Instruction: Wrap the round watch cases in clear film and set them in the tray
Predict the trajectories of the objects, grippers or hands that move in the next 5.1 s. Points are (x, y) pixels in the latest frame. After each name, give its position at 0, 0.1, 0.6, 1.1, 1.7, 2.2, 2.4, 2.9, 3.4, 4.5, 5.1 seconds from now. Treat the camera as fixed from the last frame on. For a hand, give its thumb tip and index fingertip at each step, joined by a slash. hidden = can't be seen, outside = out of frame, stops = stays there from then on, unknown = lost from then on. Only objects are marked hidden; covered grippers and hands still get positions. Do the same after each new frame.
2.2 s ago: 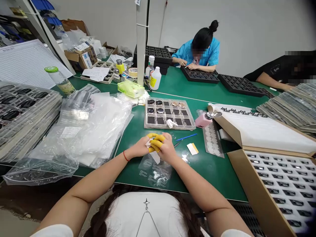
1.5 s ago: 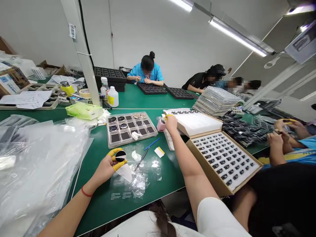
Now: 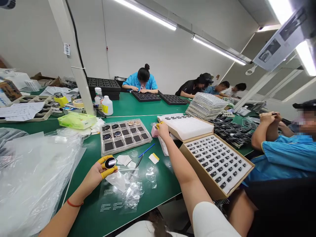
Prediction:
round black watch case: (111, 163) (110, 164) (112, 162) (111, 162) (111, 162) (108, 161) (110, 162) (114, 165) (115, 166) (115, 164) (117, 167)
small crumpled white wipe: (157, 125) (151, 128) (109, 164) (113, 161) (113, 160) (122, 150) (122, 150) (122, 150) (122, 150) (124, 152) (127, 151)
white card with yellow edge: (154, 158) (154, 158) (154, 158) (154, 158) (154, 158) (154, 158) (154, 158) (154, 158) (154, 158) (154, 158) (142, 157)
left hand: (116, 166)/(113, 157) (117, 167)/(114, 157) (115, 170)/(114, 158) (114, 169)/(112, 157) (115, 168)/(112, 157) (112, 165)/(108, 155) (113, 167)/(110, 156) (117, 172)/(116, 159) (117, 172)/(117, 160) (117, 171)/(117, 159) (119, 173)/(118, 161)
right hand: (158, 127)/(156, 127) (151, 130)/(148, 130) (115, 169)/(106, 170) (119, 167)/(110, 170) (118, 166)/(110, 167) (124, 157)/(121, 155) (118, 161)/(117, 162) (115, 160)/(117, 162) (116, 161)/(116, 163) (125, 157)/(125, 155) (142, 158)/(142, 157)

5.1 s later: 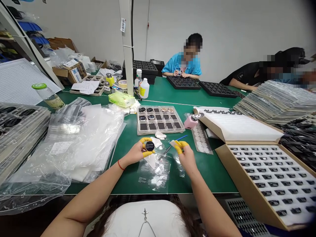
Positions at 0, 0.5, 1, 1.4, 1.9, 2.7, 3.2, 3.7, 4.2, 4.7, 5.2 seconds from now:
round black watch case: (150, 146) (150, 147) (148, 146) (149, 146) (149, 146) (149, 143) (157, 108) stops
round black watch case: (164, 109) (164, 109) (164, 109) (164, 109) (164, 109) (164, 109) (164, 109) (165, 108) (165, 108) (150, 134) (148, 146)
white card with yellow edge: (175, 144) (155, 140) (150, 152) (155, 147) (151, 153) (186, 153) stops
left hand: (153, 153)/(152, 142) (154, 153)/(154, 142) (153, 153)/(152, 142) (153, 154)/(152, 143) (153, 153)/(152, 142) (152, 149)/(152, 137) (144, 137)/(144, 133) (145, 136)/(144, 132) (145, 136)/(145, 133) (150, 144)/(151, 136) (152, 152)/(152, 138)
right hand: (175, 146)/(174, 145) (156, 141)/(152, 140) (158, 154)/(151, 153) (160, 149)/(154, 148) (157, 154)/(152, 152) (151, 141)/(150, 134) (159, 106)/(158, 105) (163, 109)/(166, 106) (163, 108)/(164, 107) (153, 135)/(152, 133) (149, 144)/(148, 142)

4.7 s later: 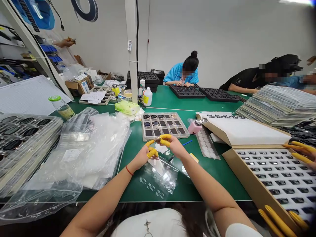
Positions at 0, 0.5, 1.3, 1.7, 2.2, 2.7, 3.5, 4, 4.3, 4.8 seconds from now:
round black watch case: (157, 140) (155, 151) (153, 148) (153, 147) (153, 148) (152, 147) (149, 142) (150, 143) (144, 141) (143, 145)
small crumpled white wipe: (166, 141) (166, 141) (164, 142) (166, 142) (153, 144) (153, 145) (157, 145) hidden hidden hidden
left hand: (157, 149)/(157, 142) (160, 158)/(158, 144) (158, 155)/(155, 145) (157, 155)/(155, 144) (158, 155)/(156, 145) (158, 153)/(155, 143) (154, 147)/(149, 138) (155, 149)/(150, 140) (152, 145)/(146, 137) (150, 152)/(147, 137)
right hand: (160, 141)/(159, 139) (156, 150)/(155, 148) (166, 143)/(165, 143) (167, 144)/(165, 144) (154, 149)/(150, 148) (155, 148)/(152, 147) (163, 145)/(160, 143) (159, 153)/(151, 150) (165, 145)/(163, 138) (168, 148)/(168, 145)

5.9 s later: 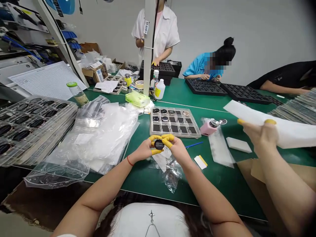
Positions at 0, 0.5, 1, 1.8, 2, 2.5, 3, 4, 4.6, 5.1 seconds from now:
round black watch case: (159, 144) (159, 145) (159, 145) (159, 144) (159, 145) (158, 144) (162, 149) (163, 149) (181, 111) (180, 112)
white card with yellow edge: (200, 162) (200, 162) (200, 162) (200, 162) (200, 162) (199, 159) (170, 150) (199, 158) stops
left hand: (164, 152)/(163, 140) (164, 152)/(163, 141) (164, 152)/(163, 141) (164, 152)/(163, 140) (164, 152)/(163, 140) (162, 151)/(163, 140) (166, 157)/(166, 146) (166, 156)/(166, 140) (161, 145)/(160, 136) (162, 145)/(162, 138)
right hand: (162, 140)/(162, 141) (162, 140)/(162, 142) (163, 141)/(162, 143) (163, 141)/(162, 143) (163, 142)/(162, 143) (193, 155)/(197, 151) (176, 153)/(172, 150) (169, 147)/(167, 139) (183, 108)/(184, 107) (185, 112)/(188, 111)

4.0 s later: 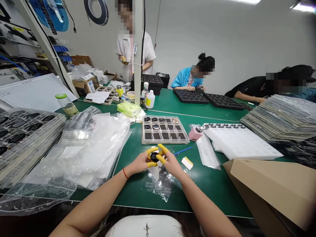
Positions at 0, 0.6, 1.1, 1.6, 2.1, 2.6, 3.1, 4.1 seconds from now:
round black watch case: (155, 157) (170, 119) stops
round black watch case: (175, 120) (175, 120) (175, 120) (176, 119) (151, 157) (153, 159) (153, 160) (152, 151)
small crumpled white wipe: hidden hidden hidden hidden (160, 157) (161, 159) (156, 150) (199, 127)
left hand: (158, 164)/(158, 148) (153, 153)/(152, 144) (154, 153)/(154, 146) (153, 152)/(153, 145) (158, 164)/(158, 149) (159, 166)/(159, 150) (156, 170)/(158, 155) (156, 159)/(153, 148)
right hand: (161, 154)/(159, 147) (172, 117)/(173, 116) (175, 120)/(177, 118) (176, 119)/(177, 118) (159, 157)/(152, 157) (157, 158)/(155, 158) (178, 158)/(177, 153) (199, 128)/(197, 129)

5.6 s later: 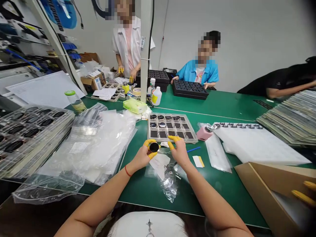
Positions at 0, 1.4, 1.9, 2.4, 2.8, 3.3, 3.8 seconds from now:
round black watch case: (154, 147) (157, 152) stops
white card with yellow edge: (198, 161) (198, 161) (198, 161) (198, 161) (198, 161) (162, 146) (159, 159)
left hand: (159, 153)/(156, 143) (162, 159)/(161, 147) stops
right hand: (169, 143)/(167, 138) (161, 148)/(161, 150) (161, 149)/(162, 151) (175, 148)/(175, 146) (198, 159)/(200, 162) (164, 148)/(161, 147) (165, 159)/(158, 159)

